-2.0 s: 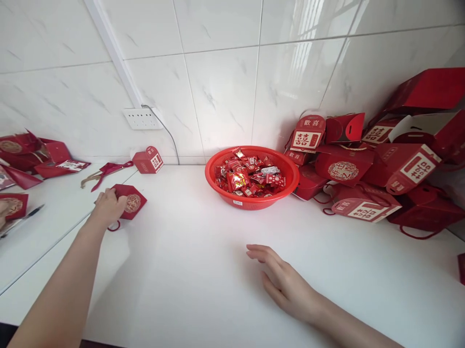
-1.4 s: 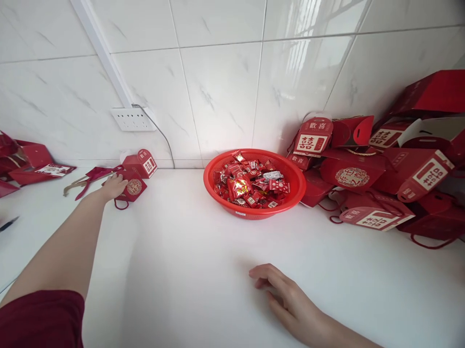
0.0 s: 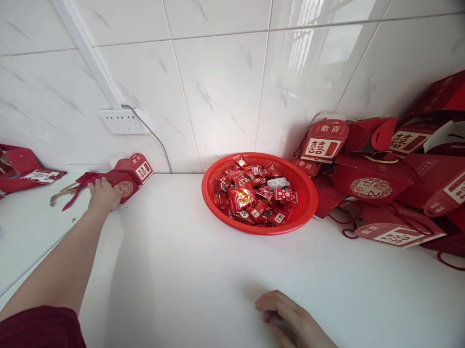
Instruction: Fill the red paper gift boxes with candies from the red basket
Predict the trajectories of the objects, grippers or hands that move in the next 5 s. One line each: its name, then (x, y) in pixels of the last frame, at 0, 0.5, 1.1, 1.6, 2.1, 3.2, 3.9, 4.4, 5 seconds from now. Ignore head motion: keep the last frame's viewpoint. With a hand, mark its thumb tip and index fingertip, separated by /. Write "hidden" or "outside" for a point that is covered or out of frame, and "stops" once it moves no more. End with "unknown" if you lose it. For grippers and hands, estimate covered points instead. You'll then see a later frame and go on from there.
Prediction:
red gift box with rounded flaps and white interior: outside outside outside outside (305, 319) (279, 331) (254, 333) (259, 327) (269, 298)
left hand: (119, 185)/(104, 179) (144, 176)/(121, 156) (265, 279)/(279, 255) (267, 279)/(275, 255) (247, 271)/(251, 249) (264, 327)/(284, 306) (243, 341)/(262, 342) (252, 347)/(259, 324) (249, 289)/(236, 299)
right hand: (279, 334)/(261, 315) (284, 338)/(261, 317) (388, 250)/(363, 238) outside outside outside/(275, 325) outside (307, 340)/(290, 340) (301, 305)/(296, 316)

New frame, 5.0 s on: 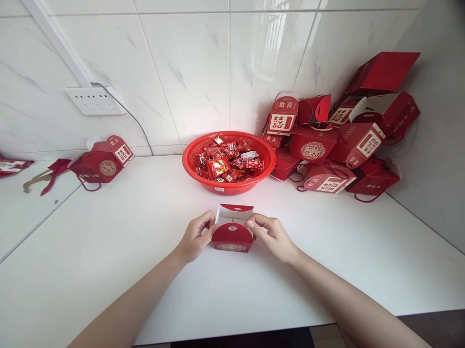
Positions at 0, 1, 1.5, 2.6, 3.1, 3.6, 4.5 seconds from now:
red gift box with rounded flaps and white interior: (233, 229) (237, 238) (241, 238) (239, 215) (240, 214) (235, 218) (232, 213)
left hand: (217, 222)/(208, 231) (235, 257)/(232, 216) (242, 257)/(230, 211) (241, 234)/(223, 189) (240, 234)/(223, 189) (236, 236)/(219, 192) (234, 230)/(217, 190)
right hand: (249, 222)/(248, 233) (257, 230)/(244, 223) (252, 212)/(243, 216) unknown

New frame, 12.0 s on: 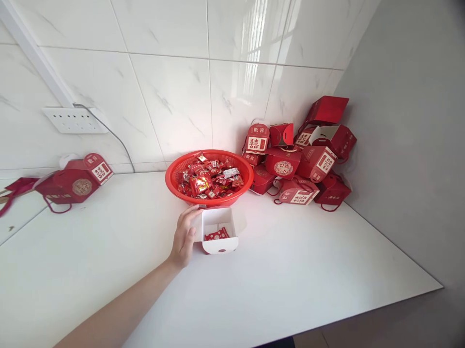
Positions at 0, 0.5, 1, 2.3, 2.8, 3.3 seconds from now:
left hand: (193, 227)/(202, 211) (190, 228)/(199, 214) (203, 228)/(214, 216) unknown

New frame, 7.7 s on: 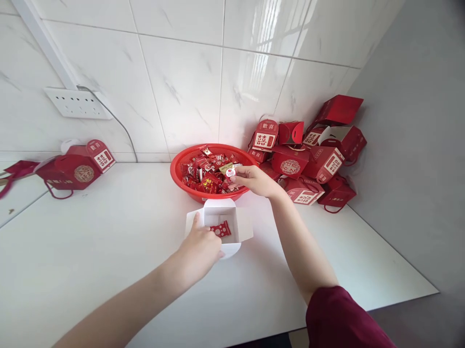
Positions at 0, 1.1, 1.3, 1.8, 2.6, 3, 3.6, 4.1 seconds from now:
red gift box with rounded flaps and white interior: hidden (225, 236) (224, 234) (223, 230) (221, 229) (219, 232) (218, 242) (219, 246)
small white and gold wrapped candy: (230, 173) (232, 236) (232, 236) (232, 236) (232, 236) hidden hidden hidden
small red wrapped candy: hidden hidden hidden (218, 183) (210, 221) (210, 221) hidden hidden
right hand: (230, 180)/(227, 180) (225, 197)/(224, 198) (222, 202)/(219, 203) (218, 190)/(218, 190) (221, 188)/(212, 183) (253, 183)/(248, 182) (232, 255)/(231, 214) (227, 249)/(225, 219)

